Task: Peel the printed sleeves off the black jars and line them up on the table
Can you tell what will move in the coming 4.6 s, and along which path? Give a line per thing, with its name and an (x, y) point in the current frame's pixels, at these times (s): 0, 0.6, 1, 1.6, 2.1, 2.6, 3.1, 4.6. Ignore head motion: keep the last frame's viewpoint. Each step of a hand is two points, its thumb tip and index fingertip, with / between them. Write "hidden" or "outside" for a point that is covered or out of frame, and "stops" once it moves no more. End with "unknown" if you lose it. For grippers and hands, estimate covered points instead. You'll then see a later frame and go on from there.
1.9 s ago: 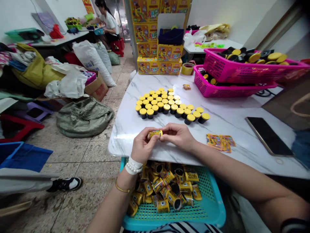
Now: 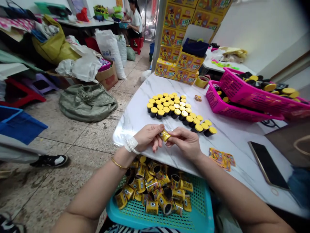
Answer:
yellow printed sleeve: hidden hidden hidden (217, 154) (185, 145) (165, 134) (160, 131) (155, 125)
left hand: (166, 126)/(165, 136) (169, 132)/(169, 140) (173, 128)/(169, 139) (172, 180)/(172, 166) (190, 153)/(183, 141) (164, 139)/(166, 131) (152, 127)/(152, 127) unknown
right hand: (169, 139)/(169, 135) (170, 138)/(170, 132) (168, 140)/(167, 137) (223, 154)/(220, 152) (191, 149)/(188, 150) (165, 137)/(167, 135) (163, 124)/(164, 132) (156, 128)/(154, 134)

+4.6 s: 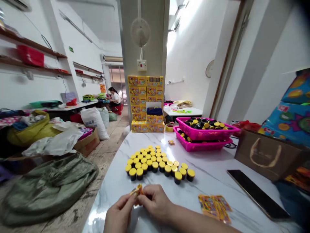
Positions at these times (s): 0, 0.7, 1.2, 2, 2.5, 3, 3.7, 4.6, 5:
yellow printed sleeve: (137, 191) (133, 194) (136, 180) (133, 183) (138, 180) (134, 188) (141, 187) (137, 195) (138, 191)
black jar with yellow lid: (139, 173) (139, 173) (140, 175) (142, 179) (146, 175) (143, 183) (143, 187) (139, 194) (139, 190)
right hand: (138, 195)/(137, 205) (140, 177)/(137, 171) (142, 179)/(139, 176) (143, 178)/(146, 175) (145, 179)/(150, 171) (143, 191)/(143, 179) (145, 191)/(144, 184) (141, 192)/(144, 192) (140, 197)/(139, 183)

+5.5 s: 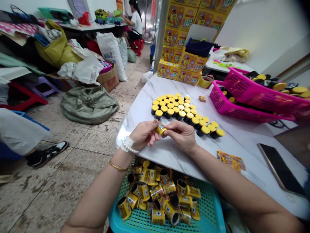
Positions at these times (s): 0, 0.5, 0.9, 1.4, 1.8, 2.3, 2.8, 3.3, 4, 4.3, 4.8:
yellow printed sleeve: (160, 129) (162, 138) (174, 182) hidden hidden hidden hidden hidden hidden hidden hidden
black jar with yellow lid: (161, 130) (162, 138) (177, 184) hidden hidden hidden hidden hidden hidden hidden hidden
yellow printed sleeve: hidden hidden hidden (227, 157) (178, 135) (168, 132) (180, 127) (179, 131) (173, 131) stops
left hand: (161, 121)/(162, 132) (162, 128)/(161, 136) (172, 154)/(165, 153) (194, 153)/(187, 154) (178, 138)/(176, 139) (168, 133)/(164, 135) (171, 133)/(169, 136) (170, 132)/(170, 133) (165, 134)/(165, 135) (168, 133)/(166, 135) (171, 136)/(169, 133)
right hand: (164, 134)/(165, 130) (160, 146)/(159, 131) (201, 178)/(199, 160) (228, 154)/(225, 152) (181, 138)/(181, 132) (170, 133)/(171, 142) (178, 128)/(180, 131) (178, 128)/(176, 136) (174, 131)/(172, 136) (174, 132)/(172, 139) (172, 133)/(169, 140)

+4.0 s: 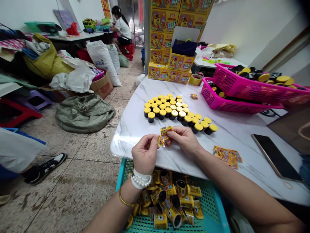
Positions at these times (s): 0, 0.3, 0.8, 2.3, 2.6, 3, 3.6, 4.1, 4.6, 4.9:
yellow printed sleeve: (166, 131) (165, 132) (164, 132) (157, 127) (155, 127) (157, 128) (162, 130) (164, 129) (162, 129) (165, 128)
black jar with yellow lid: (198, 128) (198, 128) (198, 128) (168, 126) (163, 126) (167, 129) (168, 129) (167, 129) (165, 129) (167, 128)
left hand: (157, 136)/(158, 136) (160, 135)/(160, 136) (163, 137)/(162, 135) (156, 126)/(157, 127) (154, 126)/(154, 127) (156, 123)/(156, 128) (169, 131)/(165, 128) (166, 127)/(165, 128) (168, 133)/(166, 127) (164, 123)/(164, 134)
right hand: (167, 132)/(165, 137) (166, 132)/(165, 140) (165, 134)/(163, 141) (171, 129)/(170, 122) (168, 128)/(167, 122) (168, 135)/(168, 127) (170, 134)/(169, 127) (170, 134)/(169, 128) (168, 131)/(166, 127) (170, 130)/(165, 126)

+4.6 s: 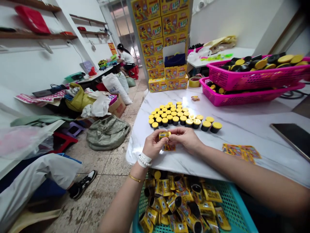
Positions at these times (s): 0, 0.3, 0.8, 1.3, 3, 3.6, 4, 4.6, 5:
yellow printed sleeve: (163, 135) (165, 134) (163, 143) (163, 142) hidden hidden hidden hidden hidden
yellow printed sleeve: (170, 147) (170, 147) (170, 147) (170, 147) (162, 143) (170, 132) (167, 135) (163, 137) (162, 133)
black jar with yellow lid: (165, 135) (167, 135) (163, 144) (162, 142) hidden hidden hidden hidden hidden
left hand: (169, 139)/(167, 133) (163, 130)/(167, 140) stops
right hand: (167, 137)/(167, 134) (167, 135)/(165, 133) (166, 143)/(165, 139) (166, 141)/(165, 140) (166, 144)/(168, 142) (171, 126)/(174, 135) (171, 130)/(173, 138) (168, 136)/(170, 140) (186, 123)/(190, 122)

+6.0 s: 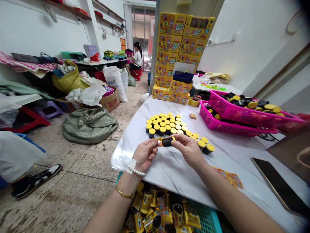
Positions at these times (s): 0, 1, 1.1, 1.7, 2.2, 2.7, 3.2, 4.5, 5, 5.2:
yellow printed sleeve: (159, 142) (160, 144) (159, 143) (160, 145) (159, 146) (158, 148) (161, 148) (163, 154) stops
black jar with yellow lid: (168, 142) (169, 143) (169, 143) (168, 147) (166, 147) (165, 149) (165, 148) (164, 156) stops
left hand: (159, 140)/(158, 142) (159, 141)/(160, 144) (158, 141)/(159, 143) (159, 141)/(159, 145) (162, 145)/(161, 141) (163, 147)/(161, 146) (162, 143)/(162, 145) (163, 146)/(163, 155) stops
right hand: (171, 142)/(170, 139) (170, 144)/(172, 141) (169, 147)/(172, 141) (167, 152)/(170, 145) (165, 153)/(166, 143) (166, 154)/(164, 144) (167, 153)/(165, 146) (167, 157)/(165, 150) (166, 156)/(164, 154) (166, 157)/(166, 153)

